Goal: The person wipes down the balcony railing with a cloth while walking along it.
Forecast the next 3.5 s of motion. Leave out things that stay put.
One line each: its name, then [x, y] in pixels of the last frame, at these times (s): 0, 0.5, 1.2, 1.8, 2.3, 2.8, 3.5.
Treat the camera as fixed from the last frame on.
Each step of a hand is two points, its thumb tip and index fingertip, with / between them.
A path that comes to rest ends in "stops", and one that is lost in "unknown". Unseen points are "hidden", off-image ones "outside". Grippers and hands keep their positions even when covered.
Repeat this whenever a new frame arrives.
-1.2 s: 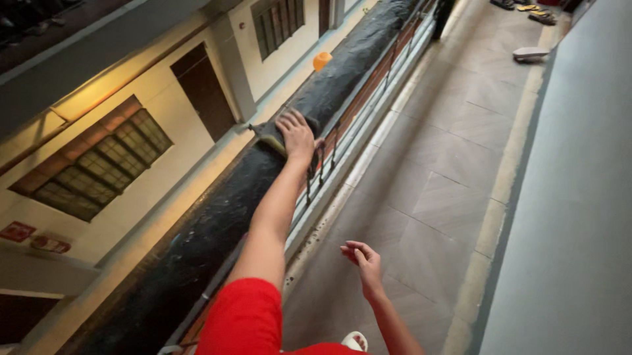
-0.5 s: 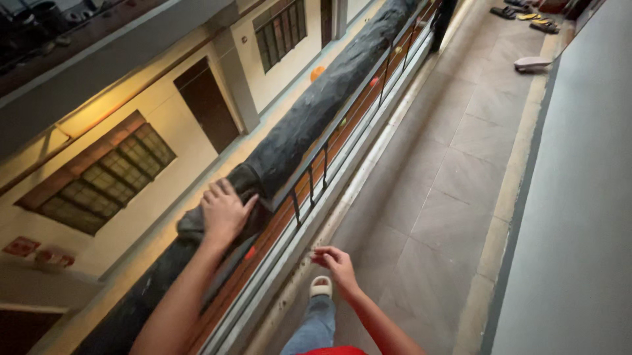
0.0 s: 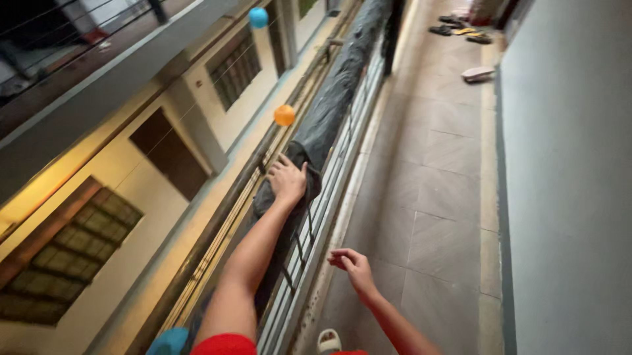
dark gray cloth: [289, 181] [315, 154] [202, 279] [259, 166] [268, 154] [232, 167] [290, 136]
left hand: [306, 164]/[277, 154] [330, 150]/[299, 122] [198, 252]/[200, 257] [285, 158]/[252, 139] [286, 169]/[288, 146] [250, 192]/[233, 150] [310, 136]/[276, 114]
right hand: [342, 255]/[333, 254] [354, 242]/[345, 239] [286, 233]/[276, 234] [325, 257]/[316, 254] [333, 252]/[324, 250] [282, 243]/[274, 245] [333, 220]/[325, 219]

